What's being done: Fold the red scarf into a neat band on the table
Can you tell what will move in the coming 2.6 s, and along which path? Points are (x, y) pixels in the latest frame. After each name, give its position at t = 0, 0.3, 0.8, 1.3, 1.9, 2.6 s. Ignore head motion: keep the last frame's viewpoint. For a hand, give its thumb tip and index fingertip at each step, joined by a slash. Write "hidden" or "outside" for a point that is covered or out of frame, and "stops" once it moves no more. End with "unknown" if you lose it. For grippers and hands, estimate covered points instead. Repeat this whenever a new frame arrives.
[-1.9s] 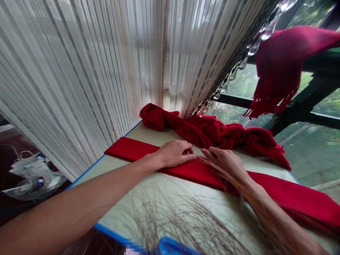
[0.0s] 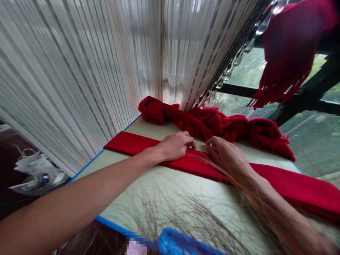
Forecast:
left hand: (186, 145)/(196, 149) (191, 146)/(196, 148) (187, 145)/(196, 149) (192, 146)/(196, 148) (195, 149)/(196, 148) (196, 150)/(195, 149)
right hand: (208, 146)/(207, 146) (208, 146)/(207, 146) (209, 146)/(208, 146) (209, 147)/(207, 147) (208, 147)/(207, 147) (203, 146)/(210, 155)

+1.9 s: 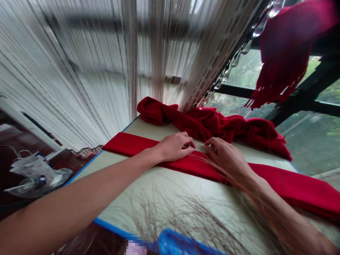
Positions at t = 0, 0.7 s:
right hand: (207, 147)/(206, 147) (201, 146)/(208, 156)

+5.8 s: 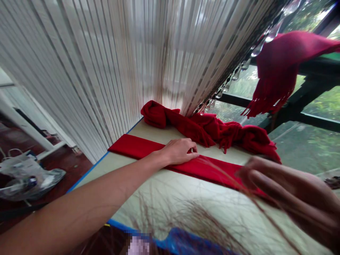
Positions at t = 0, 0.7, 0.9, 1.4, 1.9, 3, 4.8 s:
right hand: (237, 166)/(232, 166) (204, 152)/(211, 160) (204, 152)/(212, 161) (204, 152)/(210, 161) (204, 152)/(210, 160) (206, 151)/(211, 157) unknown

